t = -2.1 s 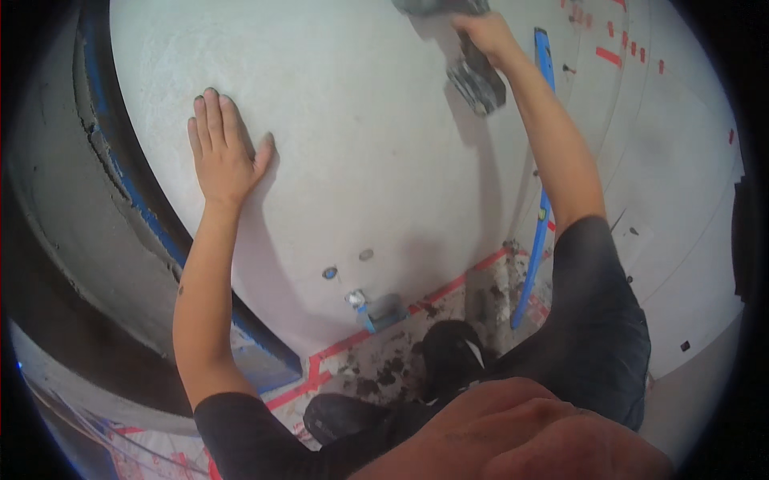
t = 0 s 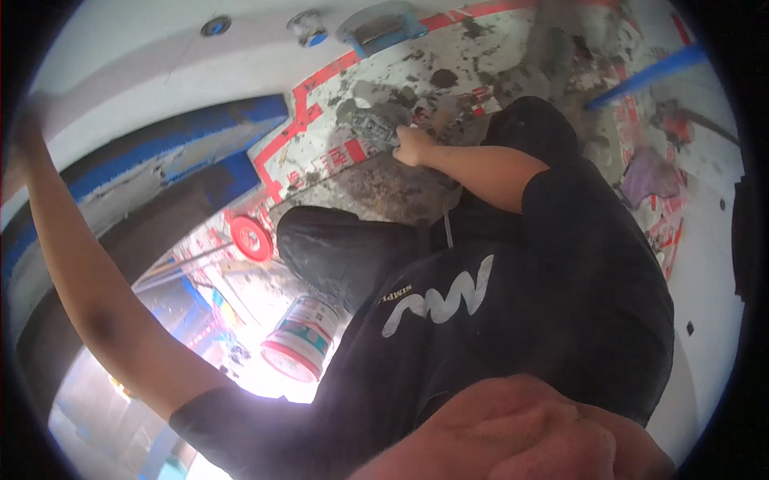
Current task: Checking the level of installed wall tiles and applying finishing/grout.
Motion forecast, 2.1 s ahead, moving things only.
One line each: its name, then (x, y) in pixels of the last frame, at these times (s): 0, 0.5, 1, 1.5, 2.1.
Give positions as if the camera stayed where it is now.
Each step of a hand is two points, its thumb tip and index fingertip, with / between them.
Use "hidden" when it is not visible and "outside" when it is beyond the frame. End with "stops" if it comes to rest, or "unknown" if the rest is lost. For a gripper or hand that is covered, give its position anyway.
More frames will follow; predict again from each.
long blue spirit level: (655, 72) (655, 72) (680, 73) hidden outside
right hand: (396, 148)/(403, 138) (536, 29)/(534, 16) unknown

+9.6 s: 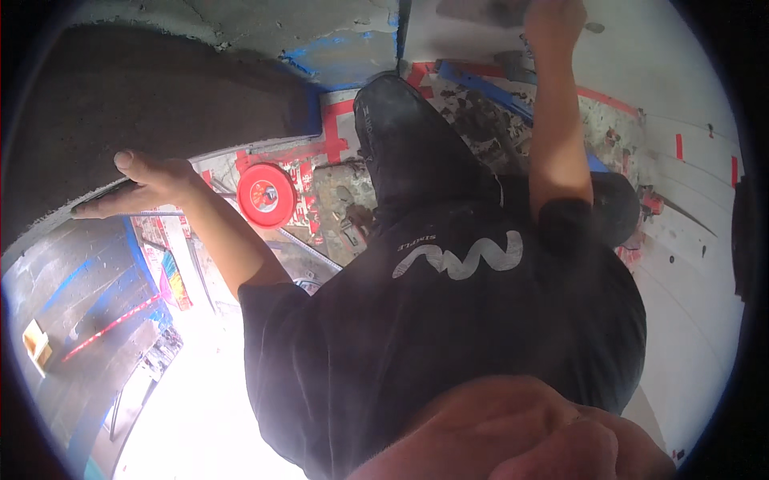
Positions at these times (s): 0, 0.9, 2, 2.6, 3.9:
gray rectangular rubber float: (523, 12) (473, 26) (472, 27) (477, 23) (486, 53)
left hand: (126, 147)/(78, 208) (133, 141)/(65, 184) (122, 167)/(75, 176) (130, 148)/(74, 168) (96, 165)/(67, 214)
right hand: outside (467, 30)/(466, 30) (467, 41)/(468, 48) (468, 34)/(467, 43) (487, 69)/(482, 69)

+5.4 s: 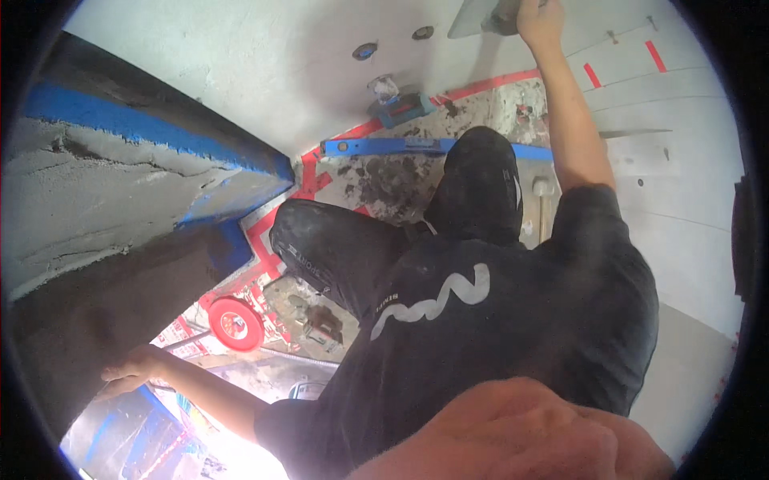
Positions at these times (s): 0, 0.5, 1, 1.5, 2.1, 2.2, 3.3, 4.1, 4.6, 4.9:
gray rectangular rubber float: (493, 14) (483, 26) (442, 31) (445, 18) hidden hidden hidden hidden hidden hidden
left hand: (103, 372)/(89, 397) (172, 345)/(133, 387) unknown
right hand: outside outside (458, 46)/(465, 48) (450, 37)/(460, 34) outside outside unknown

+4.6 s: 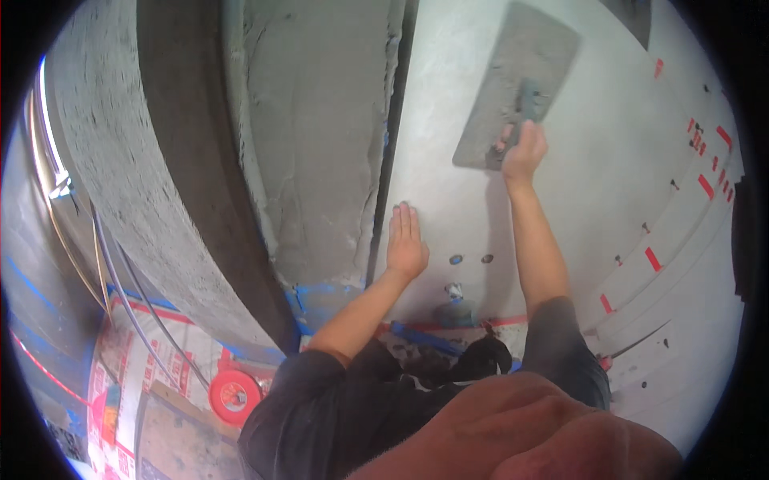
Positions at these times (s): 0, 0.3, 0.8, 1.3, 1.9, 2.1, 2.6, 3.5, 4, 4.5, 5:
gray rectangular rubber float: (517, 88) (505, 65) (510, 62) (553, 139) (625, 113) (570, 91) (589, 99) (545, 180) (548, 180) (544, 189) (509, 167)
left hand: (420, 243)/(409, 212) (425, 245)/(411, 211) (429, 246)/(413, 211) (468, 146)/(465, 108) unknown
right hand: (529, 122)/(514, 126) (513, 70)/(504, 81) (512, 65)/(505, 77) (558, 161)/(545, 165) (614, 137)/(599, 135) (575, 103)/(573, 109) (595, 102)/(584, 111) (544, 196)/(536, 204) (554, 187)/(546, 197) (552, 189)/(545, 200) (517, 183)/(512, 193)

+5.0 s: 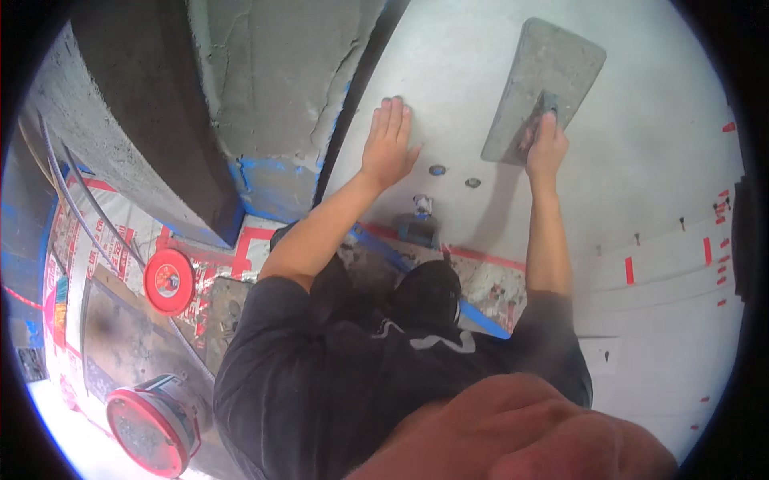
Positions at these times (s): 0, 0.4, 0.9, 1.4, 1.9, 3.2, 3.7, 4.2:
gray rectangular rubber float: (543, 94) (528, 65) (532, 72) (536, 96) (492, 85) (609, 172) (651, 137) (683, 128)
left hand: (418, 155)/(404, 116) (399, 146)/(403, 116) (398, 152)/(407, 118) (388, 150)/(398, 114) (402, 131)/(406, 89) (566, 12)/outside (574, 15)/outside (575, 12)/outside
right hand: (546, 115)/(534, 124) (535, 77)/(521, 96) (533, 96)/(519, 107) (535, 127)/(510, 124) (508, 101)/(496, 122) (589, 205)/(579, 198) (631, 166)/(620, 155) (667, 146)/(651, 133)

